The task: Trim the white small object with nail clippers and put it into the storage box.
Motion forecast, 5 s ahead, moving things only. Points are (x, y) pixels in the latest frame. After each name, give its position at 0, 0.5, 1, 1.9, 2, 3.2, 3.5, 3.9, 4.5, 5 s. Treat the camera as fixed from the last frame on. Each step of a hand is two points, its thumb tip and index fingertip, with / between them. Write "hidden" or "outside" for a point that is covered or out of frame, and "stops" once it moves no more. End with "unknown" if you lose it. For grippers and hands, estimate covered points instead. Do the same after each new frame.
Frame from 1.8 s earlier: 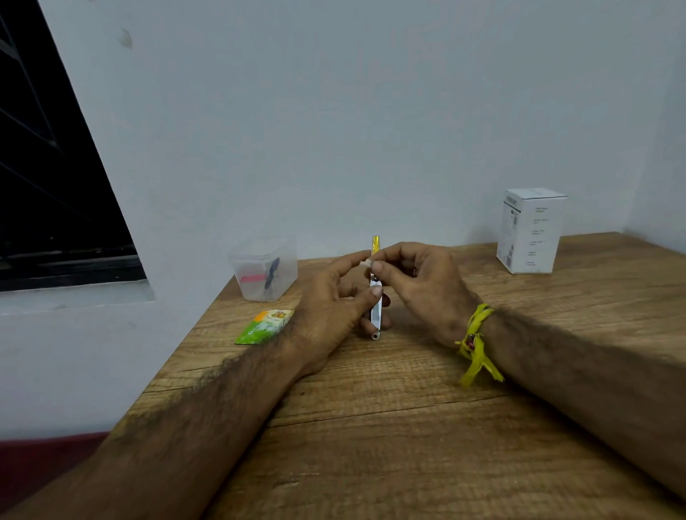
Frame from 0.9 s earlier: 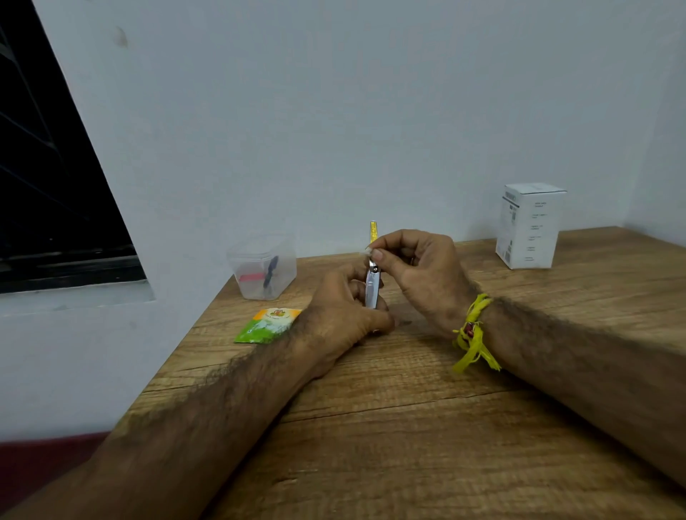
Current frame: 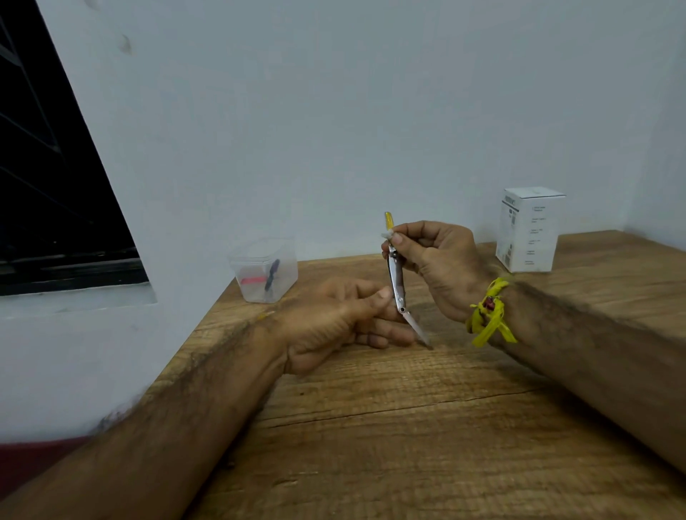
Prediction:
silver nail clippers with gold lever: (396, 270) (389, 270) (371, 277) stops
small white piece: (387, 235) (380, 237) (394, 241) (365, 263) (362, 263) (371, 261) (368, 262) (367, 265) (375, 266) (378, 266)
left hand: (403, 303)/(416, 303) (396, 293)/(404, 285) (370, 278)/(375, 267) (375, 279)/(366, 257) (375, 280)/(364, 257) (374, 290)/(369, 259) (379, 290)/(370, 254) stops
right hand: (392, 240)/(389, 237) (383, 242)/(381, 240) (399, 242)/(397, 239) (377, 263)/(370, 261) (376, 264)/(369, 263) (381, 266)/(373, 262) (380, 267)/(373, 262) (381, 267)/(375, 262) (386, 269)/(380, 265) (386, 271)/(379, 269)

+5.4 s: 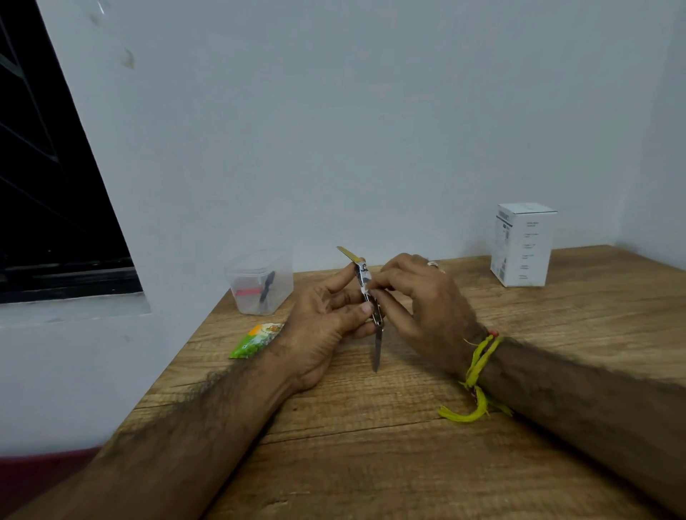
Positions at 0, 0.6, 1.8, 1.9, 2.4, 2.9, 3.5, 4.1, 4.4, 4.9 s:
silver nail clippers with gold lever: (369, 287) (367, 285) (362, 289) (362, 289) (359, 289) (357, 287) (357, 288) (353, 286) stops
small white piece: (366, 287) (370, 287) (362, 299) (363, 301) (362, 301) (360, 305) (361, 304) (356, 314) stops
left hand: (373, 310)/(367, 267) (372, 308)/(365, 264) (357, 276)/(371, 271) (358, 281)/(363, 268) (357, 287)/(354, 269) (358, 287)/(355, 268) (355, 286)/(352, 269) (351, 286)/(350, 266) (348, 284)/(347, 266) (343, 280)/(338, 262)
right hand: (378, 288)/(373, 286) (381, 289)/(375, 286) (375, 298)/(369, 296) (376, 297)/(371, 295) (373, 299)/(369, 295) (372, 303)/(366, 298) (369, 305)/(364, 301) (366, 314)/(360, 314) (367, 313)/(361, 312) (367, 319)/(361, 316)

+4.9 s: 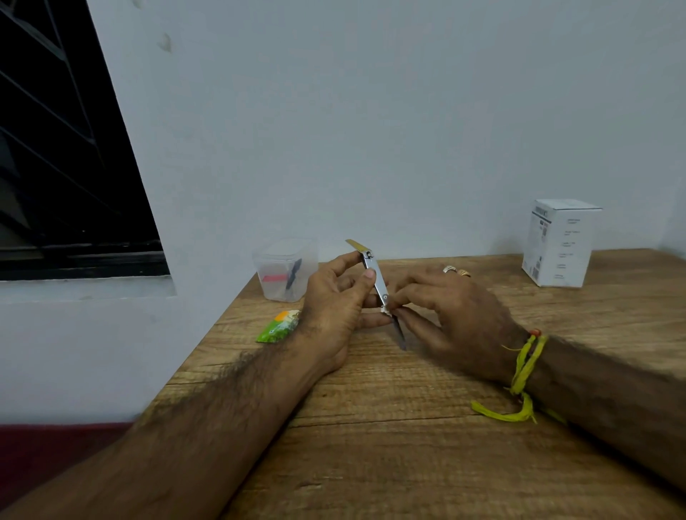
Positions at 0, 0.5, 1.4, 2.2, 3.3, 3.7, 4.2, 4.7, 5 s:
small white piece: (385, 310) (386, 313) (385, 316) (382, 324) (386, 329) (390, 338) (393, 351) (401, 309) (388, 329)
right hand: (397, 310)/(390, 307) (397, 311)/(392, 309) (395, 316)/(391, 319) (395, 327)/(391, 325) (394, 331)/(393, 330) (395, 340)/(394, 338) (398, 348)/(397, 353) (408, 312)/(403, 299) (397, 331)/(391, 332)

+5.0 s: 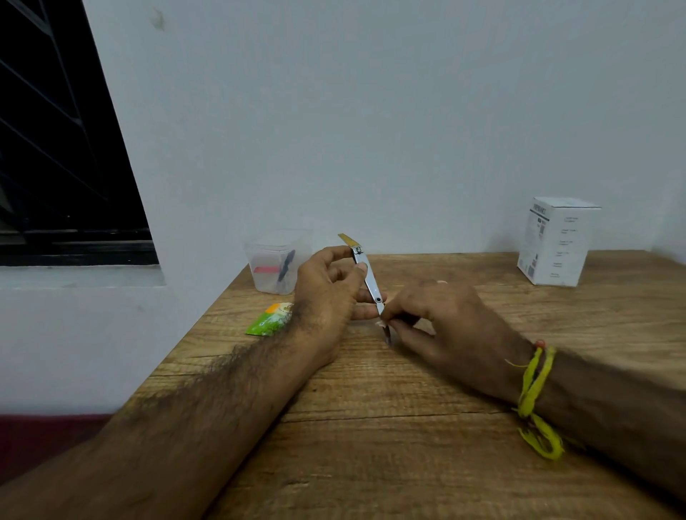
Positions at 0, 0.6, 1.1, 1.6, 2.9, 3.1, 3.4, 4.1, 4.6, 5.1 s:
silver nail clippers with gold lever: (369, 274) (369, 276) (367, 276) (368, 277) (380, 306) (386, 310) (394, 318) (423, 327) stops
small white piece: (383, 324) (386, 341) (384, 343) hidden (417, 272) (425, 259) (413, 260) (408, 264) (412, 262) (405, 269)
left hand: (362, 267)/(357, 253) (360, 266)/(355, 253) (359, 267)/(355, 255) (364, 268)/(359, 254) (384, 270)/(401, 283) (388, 274)/(405, 291) (399, 280)/(412, 285) (422, 300)/(435, 311) (419, 298)/(432, 307) (418, 305)/(430, 311)
right hand: (392, 326)/(385, 327) (396, 337)/(387, 345) (397, 344)/(388, 343) (392, 333)/(384, 323) (418, 272)/(418, 272) (429, 259)/(428, 263) (423, 263)/(417, 259) (424, 267)/(417, 264) (427, 266)/(423, 264) (418, 273)/(415, 270)

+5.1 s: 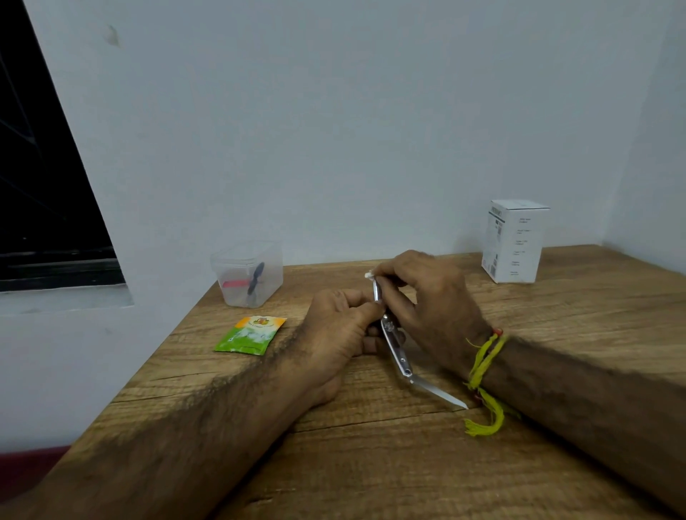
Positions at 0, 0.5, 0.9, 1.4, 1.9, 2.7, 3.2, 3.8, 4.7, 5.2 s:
silver nail clippers with gold lever: (390, 336) (390, 338) (390, 336) (385, 333) (398, 326) (393, 324) (389, 323) (392, 323) (389, 321) (387, 318)
small white piece: (370, 276) (369, 278) (375, 272) (371, 278) (373, 276) (378, 271) (373, 275) (375, 283) (377, 286) (379, 287)
left hand: (384, 310)/(396, 315) (385, 309)/(399, 314) (384, 306)/(398, 311) (384, 296)/(401, 302) (388, 296)/(407, 306) (395, 313)/(405, 302) (393, 315)/(399, 303) (398, 317)/(399, 302) (394, 315)/(388, 288) (392, 311)/(388, 283)
right hand: (382, 279)/(379, 277) (383, 281)/(378, 277) (385, 279)/(379, 274) (383, 282)/(377, 275) (388, 278)/(380, 270) (389, 276)/(383, 271) (390, 277)/(381, 274) (392, 277)/(385, 277) (392, 279)/(381, 280) (400, 280)/(381, 283)

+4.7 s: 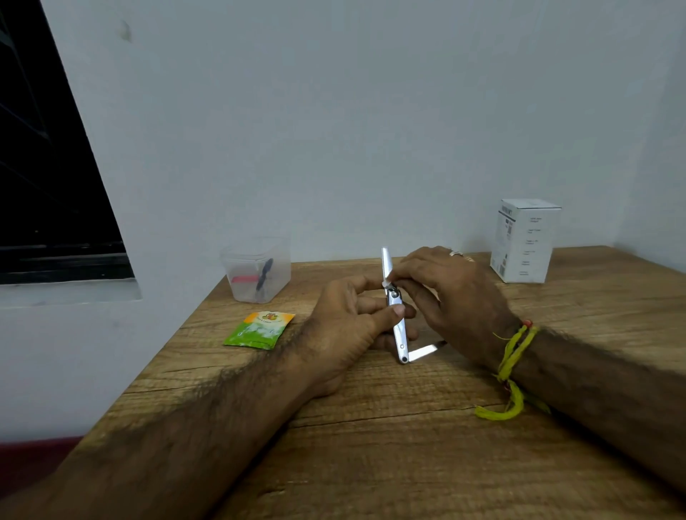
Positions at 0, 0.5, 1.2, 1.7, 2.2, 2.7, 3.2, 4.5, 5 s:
silver nail clippers with gold lever: (398, 318) (396, 316) (391, 309) (393, 311) (396, 315) (397, 313) (391, 305) (382, 311) (382, 316)
small white piece: (386, 283) (388, 285) (386, 276) (389, 274) (388, 274) (402, 250) (381, 278) (371, 292) (372, 293)
left hand: (403, 312)/(397, 286) (401, 309)/(397, 280) (395, 301)/(393, 278) (397, 303)/(392, 274) (402, 309)/(398, 279) (403, 305)/(398, 282) (381, 282)/(399, 291) (370, 274)/(385, 285) (371, 280)/(382, 294)
right hand: (401, 277)/(390, 277) (410, 278)/(390, 281) (403, 276)/(393, 277) (411, 272)/(395, 271) (406, 272)/(397, 265) (418, 249)/(410, 247) (394, 282)/(388, 278) (384, 289)/(374, 287) (382, 295)/(378, 295)

